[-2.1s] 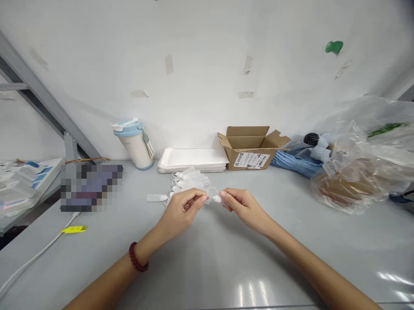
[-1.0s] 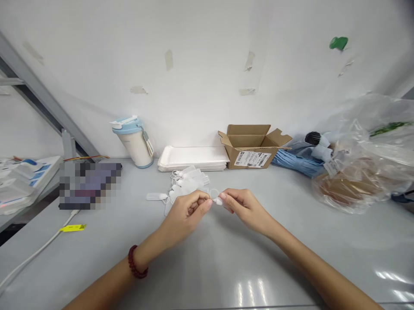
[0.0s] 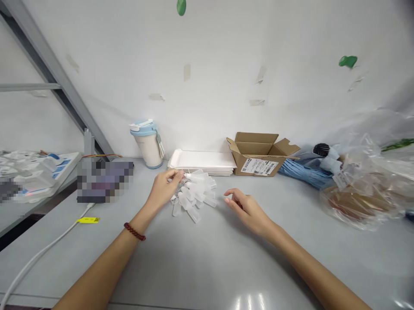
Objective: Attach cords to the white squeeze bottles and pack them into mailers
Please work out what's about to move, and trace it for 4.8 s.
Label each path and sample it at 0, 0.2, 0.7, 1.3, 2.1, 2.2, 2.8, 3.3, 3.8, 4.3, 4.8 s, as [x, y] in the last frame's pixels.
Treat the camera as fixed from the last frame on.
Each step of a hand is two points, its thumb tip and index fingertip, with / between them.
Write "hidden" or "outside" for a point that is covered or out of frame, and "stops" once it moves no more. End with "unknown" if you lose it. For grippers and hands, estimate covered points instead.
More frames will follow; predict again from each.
white padded mailer: [203, 158] [203, 158] [203, 158] [199, 160] [236, 196] [238, 198] [249, 195] [250, 193] [248, 199] stops
white squeeze bottle with cord: [164, 196] [164, 196] [164, 196] [164, 196] [164, 196] [164, 196] [164, 196] [171, 179] [201, 185] [205, 191] hidden
left hand: [184, 171]/[184, 181] [185, 173]/[187, 179] [182, 173]/[183, 175] [174, 166]/[177, 177] [207, 196]/[205, 199] [209, 200]/[205, 206] [173, 187]/[177, 185] [174, 181]/[173, 179] [202, 184]/[203, 181] [201, 186]/[205, 184] [195, 186]/[202, 188]
right hand: [227, 198]/[225, 199] [228, 197]/[226, 196] [223, 170]/[221, 170] [225, 165]/[221, 167] [226, 211]/[226, 177] [226, 213]/[226, 178] [233, 197]/[231, 179] [233, 195]/[233, 177] [230, 199]/[229, 182] stops

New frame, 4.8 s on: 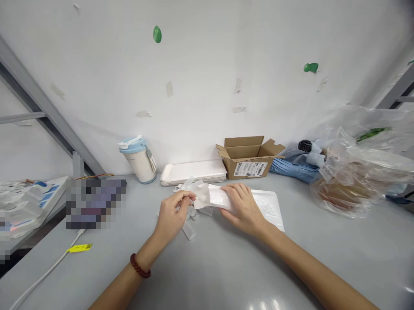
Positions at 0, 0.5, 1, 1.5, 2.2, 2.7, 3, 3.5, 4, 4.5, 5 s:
white squeeze bottle with cord: hidden hidden [184, 188] [187, 188] [197, 191] hidden hidden hidden hidden hidden hidden
white squeeze bottle with cord: hidden hidden hidden hidden hidden hidden hidden [186, 191] [196, 196] [202, 201] hidden
left hand: [188, 197]/[195, 198] [176, 191]/[184, 191] [174, 192]/[178, 189] [180, 187]/[179, 187] [189, 193]/[191, 192] [184, 191]/[188, 190] [191, 195]/[194, 194] [181, 189]/[185, 188] [192, 196]/[196, 196] [199, 203]/[205, 202] [201, 219]/[202, 224]
right hand: [223, 207]/[220, 191] [223, 206]/[220, 191] [226, 199]/[225, 187] [222, 200]/[222, 186] [221, 202]/[220, 188] [222, 202]/[221, 188] [222, 202]/[220, 188] [222, 203]/[220, 188] [222, 204]/[219, 190] [217, 208]/[216, 194] [216, 211]/[214, 197]

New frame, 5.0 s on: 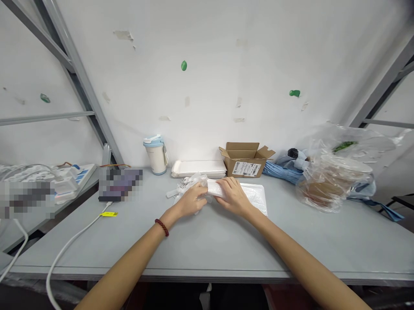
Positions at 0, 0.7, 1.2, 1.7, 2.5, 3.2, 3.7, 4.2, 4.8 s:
white padded mailer: [235, 192] [240, 188] [240, 188] [239, 189] [232, 188] [230, 190] [225, 193] [223, 194] [224, 197]
white squeeze bottle with cord: hidden hidden [190, 179] [193, 175] [202, 180] hidden hidden hidden hidden
left hand: [204, 200]/[205, 203] [179, 179]/[186, 179] [180, 180]/[189, 179] [188, 178]/[196, 170] [197, 178]/[199, 181] [202, 183]/[201, 186] [207, 188]/[201, 191] [207, 191]/[205, 193] [208, 193]/[202, 196]
right hand: [216, 195]/[215, 185] [224, 187]/[223, 177] [224, 187]/[224, 177] [223, 188]/[222, 179] [220, 189]/[221, 179] [217, 193]/[217, 181] [213, 198]/[209, 182] [218, 194]/[208, 186] [214, 197]/[207, 190]

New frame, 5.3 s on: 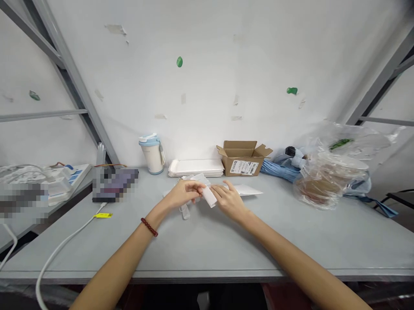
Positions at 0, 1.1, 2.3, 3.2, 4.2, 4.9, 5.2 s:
white padded mailer: [232, 191] [251, 184] stops
white padded mailer: [196, 165] [196, 165] [194, 162] [223, 177] [224, 193] [233, 189] [233, 189]
white squeeze bottle with cord: hidden hidden hidden hidden hidden [187, 185] [179, 171]
left hand: [202, 194]/[207, 189] [213, 181]/[213, 180] [194, 164]/[196, 164] [191, 174]/[192, 175] [200, 182]/[194, 189] [190, 189]/[182, 193] [179, 166]/[177, 173]
right hand: [215, 192]/[209, 190] [220, 193]/[223, 182] [218, 190]/[219, 182] [235, 184]/[220, 174] [214, 205]/[209, 180] [219, 190]/[219, 177] [219, 191]/[218, 177]

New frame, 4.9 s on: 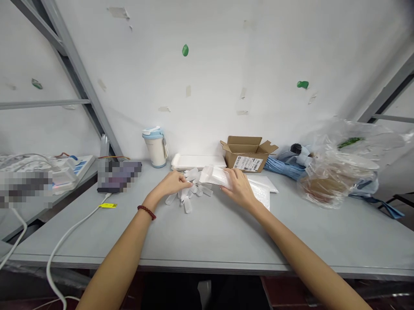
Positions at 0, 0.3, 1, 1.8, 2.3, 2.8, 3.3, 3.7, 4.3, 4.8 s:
white squeeze bottle with cord: [190, 179] [183, 165] [199, 175] hidden hidden hidden hidden hidden hidden hidden
white squeeze bottle with cord: hidden hidden hidden hidden hidden [191, 176] [193, 178] [177, 161] [203, 174] hidden
left hand: [193, 183]/[185, 187] [183, 160]/[181, 167] [198, 171]/[197, 172] [190, 164]/[201, 170] [199, 175]/[201, 182] [194, 178]/[198, 172] [192, 183]/[199, 172] [182, 163]/[177, 153] [198, 172]/[197, 172] [201, 171]/[206, 176]
right hand: [223, 185]/[222, 172] [222, 186]/[222, 172] [220, 187]/[219, 173] [226, 179]/[228, 168] [228, 178]/[231, 168] [226, 180]/[229, 170] [225, 181]/[227, 170] [224, 182]/[226, 172] [221, 184]/[221, 174] [222, 184]/[220, 175]

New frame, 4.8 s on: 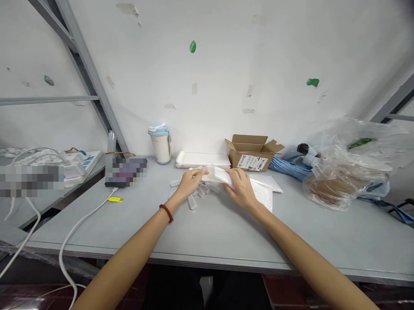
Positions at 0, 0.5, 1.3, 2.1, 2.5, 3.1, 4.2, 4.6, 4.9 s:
white padded mailer: [239, 185] [239, 186] [245, 184] [246, 184] [244, 185] [241, 187] [233, 186] [229, 184] [230, 185]
white squeeze bottle with cord: hidden hidden [181, 157] [180, 157] [188, 159] [212, 175] hidden hidden hidden
left hand: [206, 168]/[210, 174] [210, 170]/[217, 186] [182, 157]/[190, 163] [194, 166]/[195, 170] [197, 162]/[190, 154] [212, 178]/[212, 182] [216, 184]/[215, 180] [214, 176]/[212, 177] [216, 186]/[214, 179]
right hand: [226, 182]/[224, 173] [223, 184]/[220, 175] [228, 179]/[228, 169] [228, 179]/[229, 169] [227, 182]/[226, 172] [224, 185]/[222, 175] [222, 191]/[218, 173] [222, 188]/[219, 171] [226, 189]/[219, 172]

